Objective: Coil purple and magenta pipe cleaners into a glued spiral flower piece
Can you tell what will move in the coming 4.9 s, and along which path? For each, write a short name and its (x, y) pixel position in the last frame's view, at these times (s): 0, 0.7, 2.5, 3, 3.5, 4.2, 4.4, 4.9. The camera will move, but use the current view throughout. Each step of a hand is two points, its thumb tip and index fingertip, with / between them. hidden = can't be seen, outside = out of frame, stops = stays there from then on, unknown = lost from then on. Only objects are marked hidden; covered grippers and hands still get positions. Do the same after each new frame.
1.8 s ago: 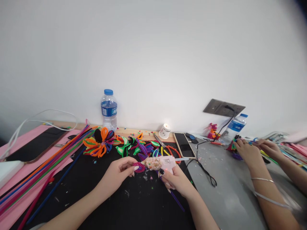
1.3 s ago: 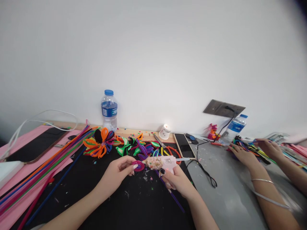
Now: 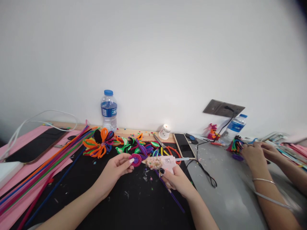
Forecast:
magenta and purple pipe cleaner spiral: (136, 160) (136, 159) (139, 167) (139, 167) (141, 169) (138, 163) stops
pink hot glue gun: (166, 163) (166, 164) (202, 149) (209, 153) (204, 157) stops
long purple pipe cleaner strand: (160, 177) (160, 177) (160, 177) (160, 177) (160, 177) (165, 170) (167, 172) (157, 178)
left hand: (133, 159)/(134, 159) (135, 160)/(134, 160) (138, 165)/(138, 166) (138, 165)/(138, 166) (140, 167)/(139, 169) (136, 163)/(136, 161) stops
right hand: (161, 170)/(163, 173) (161, 172)/(162, 174) (190, 154)/(188, 158) (211, 161)/(211, 160) (198, 151)/(197, 148) (157, 157)/(153, 154) (159, 155)/(157, 155) (159, 157)/(157, 157)

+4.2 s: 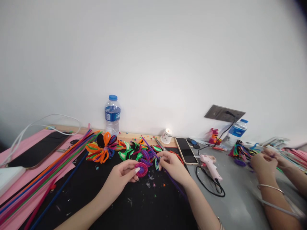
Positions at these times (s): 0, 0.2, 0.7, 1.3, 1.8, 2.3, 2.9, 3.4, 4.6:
magenta and purple pipe cleaner spiral: (142, 169) (142, 169) (142, 170) (147, 188) (146, 182) (142, 171) (142, 170) (142, 172) (142, 173)
long purple pipe cleaner strand: (169, 176) (172, 178) (161, 185) (165, 190) (174, 189) (175, 187) (161, 160) (157, 164) (156, 166)
left hand: (139, 169)/(139, 166) (140, 169)/(138, 168) (141, 170)/(139, 168) (146, 185)/(147, 186) (145, 179)/(146, 180) (140, 170)/(140, 169) (140, 169)/(138, 167) (140, 170)/(139, 163) (140, 172)/(141, 164)
right hand: (161, 162)/(156, 159) (163, 161)/(161, 160) (163, 162)/(160, 163) (157, 167)/(154, 173) (161, 161)/(156, 163) (162, 166)/(156, 163) (163, 163)/(158, 161) (161, 165)/(154, 165) (161, 166)/(154, 167)

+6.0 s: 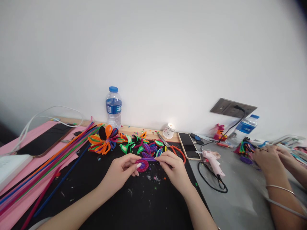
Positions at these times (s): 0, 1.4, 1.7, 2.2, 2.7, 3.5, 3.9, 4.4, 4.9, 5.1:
long purple pipe cleaner strand: (156, 160) (162, 186) (156, 193) (154, 193) (150, 194) (146, 196) stops
left hand: (140, 164)/(141, 161) (139, 159)/(138, 159) (140, 160)/(138, 161) (140, 160)/(138, 162) (141, 161)/(139, 162) (143, 163)/(140, 163) (143, 164)/(140, 164) stops
right hand: (160, 160)/(154, 161) (155, 169)/(153, 169) (149, 173)/(151, 172) (151, 172)/(152, 171) (147, 176)/(150, 173) (145, 179)/(149, 172) (145, 178)/(149, 170) stops

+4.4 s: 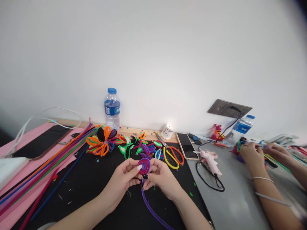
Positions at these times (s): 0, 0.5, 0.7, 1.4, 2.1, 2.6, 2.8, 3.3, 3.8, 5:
right hand: (143, 178)/(147, 169) (144, 178)/(148, 169) (144, 178)/(147, 169) (145, 177)/(148, 170) (144, 176)/(147, 169) (143, 177)/(146, 162) (143, 176)/(146, 160) (143, 177)/(144, 159) (143, 176)/(145, 159) (144, 176)/(146, 161)

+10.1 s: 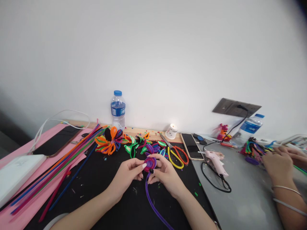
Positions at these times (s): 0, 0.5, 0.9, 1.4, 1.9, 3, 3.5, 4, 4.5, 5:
magenta and purple pipe cleaner spiral: (150, 164) (150, 165) (150, 164) (146, 161) (144, 163) (143, 163) (142, 162) (143, 161) (142, 159) (140, 155)
pink hot glue gun: (216, 162) (216, 162) (216, 162) (216, 162) (216, 162) (215, 157) (215, 157) (230, 146) (184, 152) (167, 151)
long purple pipe cleaner strand: (149, 197) (148, 197) (148, 197) (160, 194) (166, 194) (165, 150) (164, 150) (164, 150) (158, 151) (147, 146)
left hand: (147, 165)/(147, 166) (147, 165)/(147, 168) (147, 164)/(146, 164) (145, 162)/(142, 155) (146, 164)/(146, 156) (145, 162)/(141, 158) (143, 160)/(141, 153) (144, 160)/(141, 153) (143, 159)/(140, 152) (141, 155)/(137, 150)
right hand: (150, 173)/(150, 158) (150, 173)/(149, 158) (149, 172)/(150, 158) (151, 169)/(151, 155) (152, 167)/(151, 162) (211, 157)/(222, 155) (209, 159)/(224, 161) (218, 155)/(221, 150) (188, 158)/(177, 155) (165, 155)/(161, 158)

